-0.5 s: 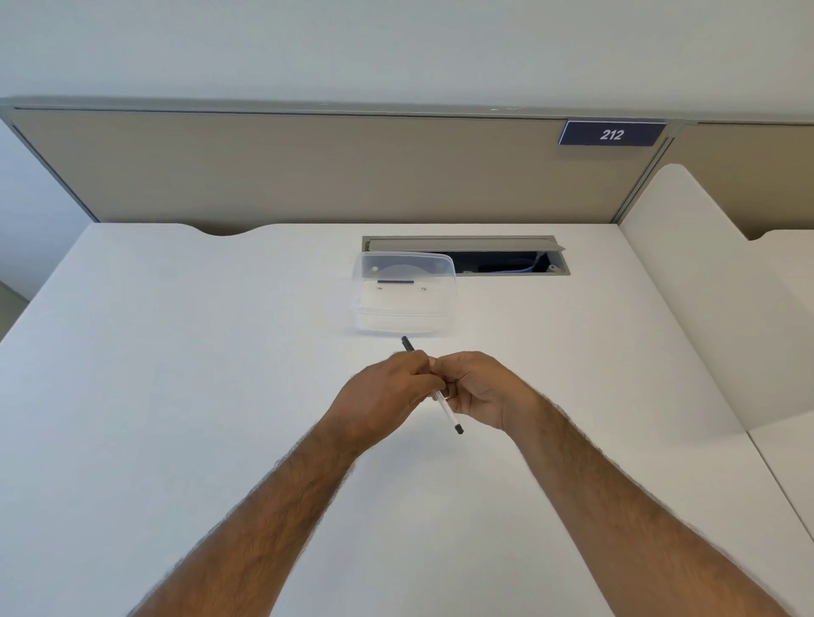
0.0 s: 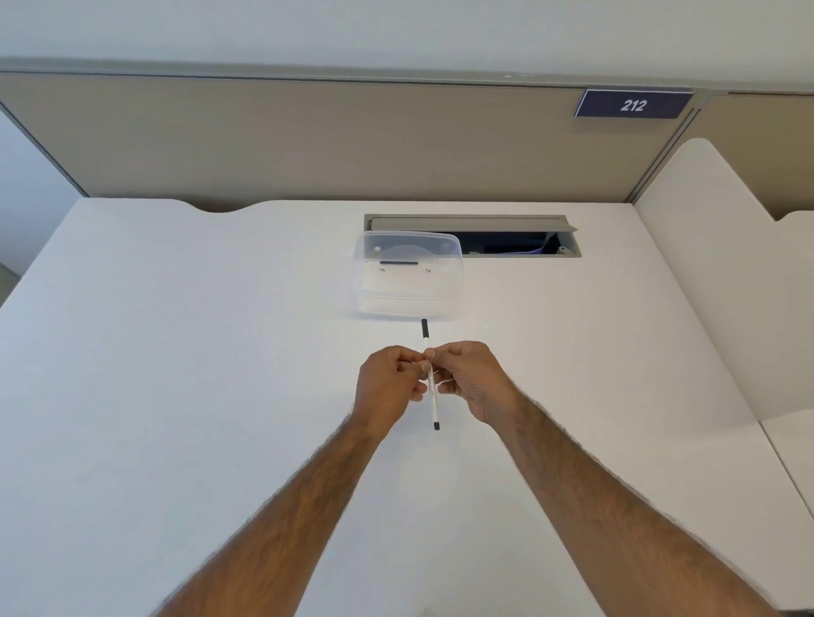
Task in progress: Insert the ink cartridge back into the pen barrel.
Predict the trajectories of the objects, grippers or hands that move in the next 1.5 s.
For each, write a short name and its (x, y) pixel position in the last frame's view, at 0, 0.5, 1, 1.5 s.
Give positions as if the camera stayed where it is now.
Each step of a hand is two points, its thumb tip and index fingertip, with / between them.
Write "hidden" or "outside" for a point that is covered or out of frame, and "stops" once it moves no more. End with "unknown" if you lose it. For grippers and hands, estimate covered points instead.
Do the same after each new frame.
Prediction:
left hand: (423, 365)/(422, 366) (423, 379)/(425, 377) (414, 380)/(420, 378) (415, 380)/(422, 377)
right hand: (428, 355)/(425, 366) (430, 372)/(436, 378) (435, 376)/(432, 382) (433, 374)/(432, 376)

